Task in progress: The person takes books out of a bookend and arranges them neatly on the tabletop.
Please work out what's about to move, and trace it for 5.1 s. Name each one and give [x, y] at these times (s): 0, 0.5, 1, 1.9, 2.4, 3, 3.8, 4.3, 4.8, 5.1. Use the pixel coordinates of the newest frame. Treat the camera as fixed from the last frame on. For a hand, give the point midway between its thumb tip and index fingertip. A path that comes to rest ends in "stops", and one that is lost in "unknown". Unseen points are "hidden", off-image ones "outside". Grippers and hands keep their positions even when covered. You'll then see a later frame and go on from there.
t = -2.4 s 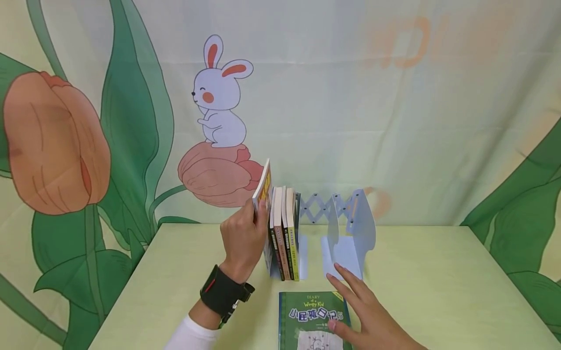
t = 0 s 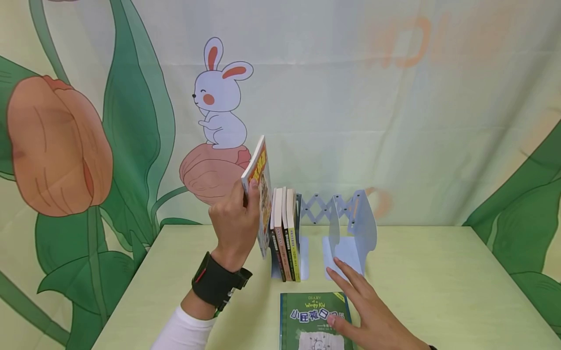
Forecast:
light blue book with red and yellow title: [260, 193] [260, 189] [262, 185] [270, 193] [279, 207] [287, 221] [301, 244] [306, 254] [307, 264] [306, 266]
left hand: [250, 186] [249, 183] [246, 181] [250, 202] [258, 213] [263, 228] [273, 247] [274, 252] [276, 254] [273, 247]
right hand: [318, 279] [318, 278] [318, 277] [323, 257] [325, 251] [327, 248] [327, 246] [327, 243] [326, 245] [325, 247]

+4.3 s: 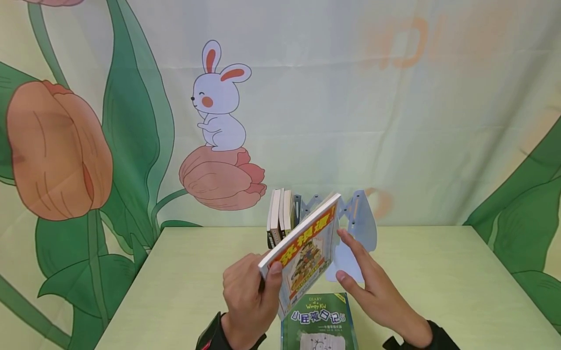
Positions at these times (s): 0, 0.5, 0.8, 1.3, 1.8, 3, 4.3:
light blue book with red and yellow title: [305, 256] [307, 265] [306, 267] [305, 268] [305, 269] [313, 262] [317, 294]
left hand: [274, 253] [275, 256] [273, 249] [268, 237] [263, 231] [273, 244] [277, 262]
right hand: [327, 244] [325, 246] [324, 248] [327, 250] [334, 250] [340, 248] [337, 264]

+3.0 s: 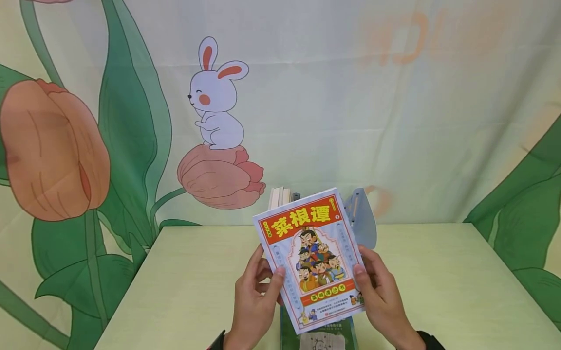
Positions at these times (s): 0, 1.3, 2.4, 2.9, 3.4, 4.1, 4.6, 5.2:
light blue book with red and yellow title: [312, 261] [316, 293] [319, 314] [319, 318] [318, 322] [318, 327] stops
left hand: [272, 244] [276, 261] [282, 285] [282, 292] [283, 300] [282, 308] stops
right hand: [340, 247] [336, 262] [336, 282] [335, 287] [334, 293] [332, 301] stops

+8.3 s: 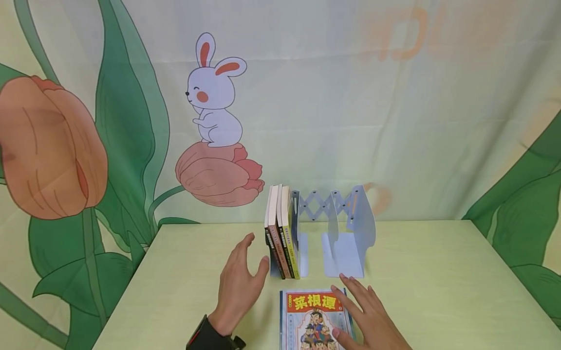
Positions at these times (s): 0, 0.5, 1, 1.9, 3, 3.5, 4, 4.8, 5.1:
left hand: [257, 237] [257, 231] [260, 228] [263, 223] [265, 218] [266, 219] [265, 217] stops

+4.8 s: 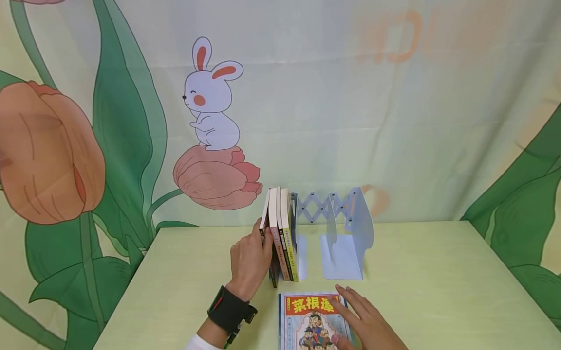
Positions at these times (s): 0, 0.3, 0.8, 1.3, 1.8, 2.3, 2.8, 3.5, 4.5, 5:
dark illustrated book with black spine: [266, 232] [265, 231] [264, 229] [264, 227] [263, 224] [263, 222] [262, 220] [261, 216] [261, 210] [260, 206]
left hand: [262, 218] [261, 217] [260, 215] [258, 212] [258, 209] [257, 208] [255, 205] [253, 203] stops

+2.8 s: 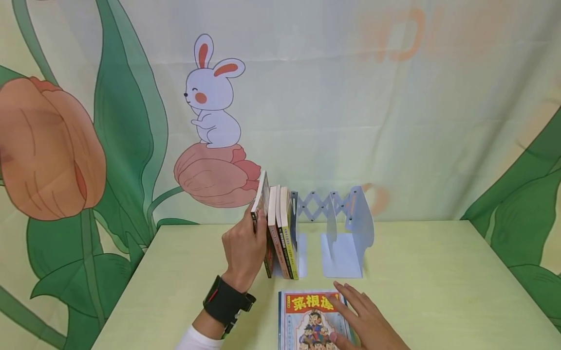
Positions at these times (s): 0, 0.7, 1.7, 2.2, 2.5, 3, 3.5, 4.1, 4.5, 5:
dark illustrated book with black spine: [263, 218] [262, 214] [262, 208] [261, 204] [259, 201] [258, 198] [257, 194] [260, 191] [270, 193] [276, 201]
left hand: [256, 203] [254, 201] [254, 197] [253, 197] [252, 195] [250, 194] [245, 187] [244, 190] [249, 191] [252, 199]
right hand: [317, 296] [317, 295] [317, 294] [317, 294] [315, 294] [316, 293] [316, 289] [316, 273] [316, 265] [321, 255]

